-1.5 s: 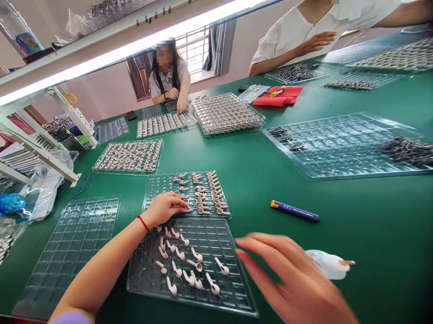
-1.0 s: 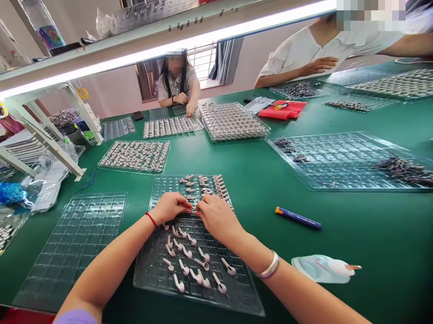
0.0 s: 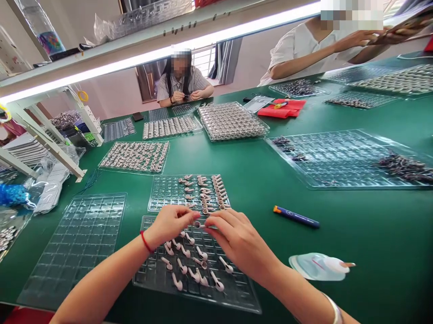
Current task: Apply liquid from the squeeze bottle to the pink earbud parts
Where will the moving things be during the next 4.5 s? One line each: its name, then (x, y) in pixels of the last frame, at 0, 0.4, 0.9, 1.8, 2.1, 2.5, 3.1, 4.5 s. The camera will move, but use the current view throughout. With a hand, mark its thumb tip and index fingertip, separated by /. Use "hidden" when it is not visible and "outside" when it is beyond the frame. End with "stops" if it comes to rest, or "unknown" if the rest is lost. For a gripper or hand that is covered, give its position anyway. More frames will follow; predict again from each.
pale pink earbud shell: (199, 222) (215, 279) outside outside outside outside outside outside
left hand: (199, 214)/(198, 226) (216, 279)/(222, 307) outside outside outside outside outside outside
right hand: (209, 226)/(207, 230) (217, 278)/(212, 281) outside outside outside outside outside outside

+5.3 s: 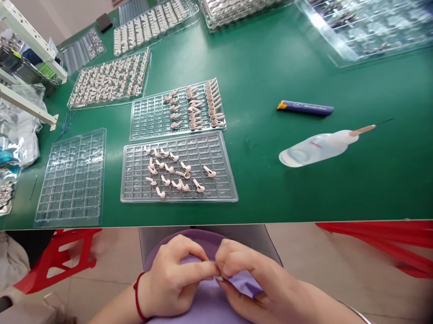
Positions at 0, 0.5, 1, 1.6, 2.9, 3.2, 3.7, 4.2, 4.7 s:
pale pink earbud shell: (219, 277) (221, 279) (219, 266) (216, 261) (200, 247) stops
left hand: (196, 271)/(225, 277) (196, 271)/(225, 276) (201, 268)/(223, 260) (207, 266)/(221, 258) (202, 247)/(206, 253) (206, 253)/(210, 257) (204, 247)/(205, 259) (208, 251)/(212, 258) (204, 247)/(205, 258)
right hand: (227, 278)/(226, 280) (231, 276)/(231, 282) (230, 265)/(225, 263) (229, 257)/(222, 238) (221, 248)/(216, 245) (216, 246)/(211, 248) (213, 241)/(215, 236) (212, 241)/(214, 238) (212, 238)/(217, 228)

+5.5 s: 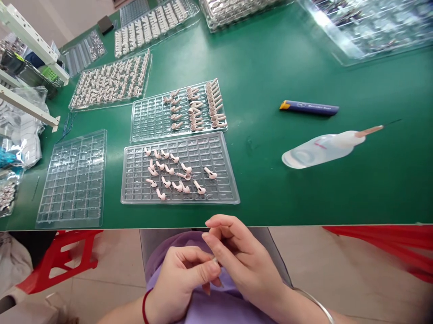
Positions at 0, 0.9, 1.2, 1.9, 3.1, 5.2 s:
translucent squeeze bottle with needle tip: (322, 149) (322, 149) (322, 149) (322, 149) (310, 169) hidden
pale pink earbud shell: (214, 260) (211, 256) (212, 259) (215, 259) (182, 224) (185, 223)
left hand: (222, 263)/(223, 277) (213, 253)/(217, 268) (216, 265)/(218, 257) (206, 261)/(218, 255) (174, 231)/(180, 223) (175, 231)/(183, 223)
right hand: (210, 234)/(207, 227) (220, 238)/(216, 240) (229, 240)/(221, 242) (232, 254)/(226, 258) (283, 183)/(306, 156) unknown

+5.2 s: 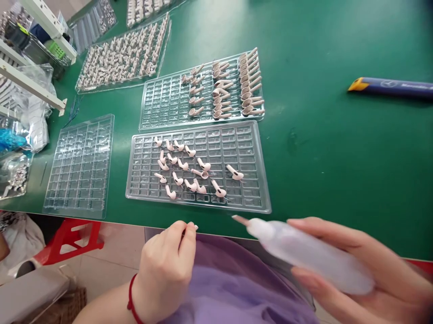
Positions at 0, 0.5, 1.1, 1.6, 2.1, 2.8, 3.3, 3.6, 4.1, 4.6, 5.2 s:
pale pink earbud shell: (196, 227) (199, 235) (213, 253) (211, 252) (214, 253) (208, 242) (209, 241) (210, 240) (212, 252) (219, 260) (219, 260)
left hand: (183, 234)/(193, 226) (188, 244)/(197, 235) (200, 260)/(213, 253) (200, 258)/(213, 252) (222, 260)/(221, 255) (219, 249)/(216, 246) (219, 248)/(215, 244) (218, 247)/(214, 242) (218, 252)/(215, 255) (218, 266)/(224, 262) (206, 264)/(219, 258)

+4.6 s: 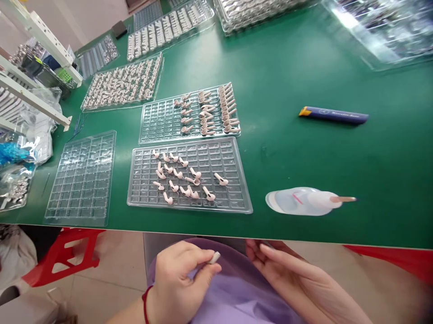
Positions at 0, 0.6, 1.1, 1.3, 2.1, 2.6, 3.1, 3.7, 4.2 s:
pale pink earbud shell: (214, 258) (214, 257) (215, 258) (217, 260) (223, 267) (225, 270) (225, 272) (221, 269) (221, 269)
left hand: (214, 264)/(219, 260) (203, 262)/(214, 255) (207, 264)/(215, 257) (209, 267)/(216, 258) (215, 281)/(224, 268) (217, 283)/(226, 272) (219, 282)/(228, 271) (222, 272)/(223, 274) (222, 268)/(218, 275)
right hand: (258, 246)/(263, 234) (245, 249)/(241, 245) (242, 246)/(234, 257) (239, 245)/(231, 263) (216, 230)/(237, 274) (227, 250)/(230, 275) (225, 266)/(226, 282) (218, 267)/(231, 286) (217, 267)/(228, 288)

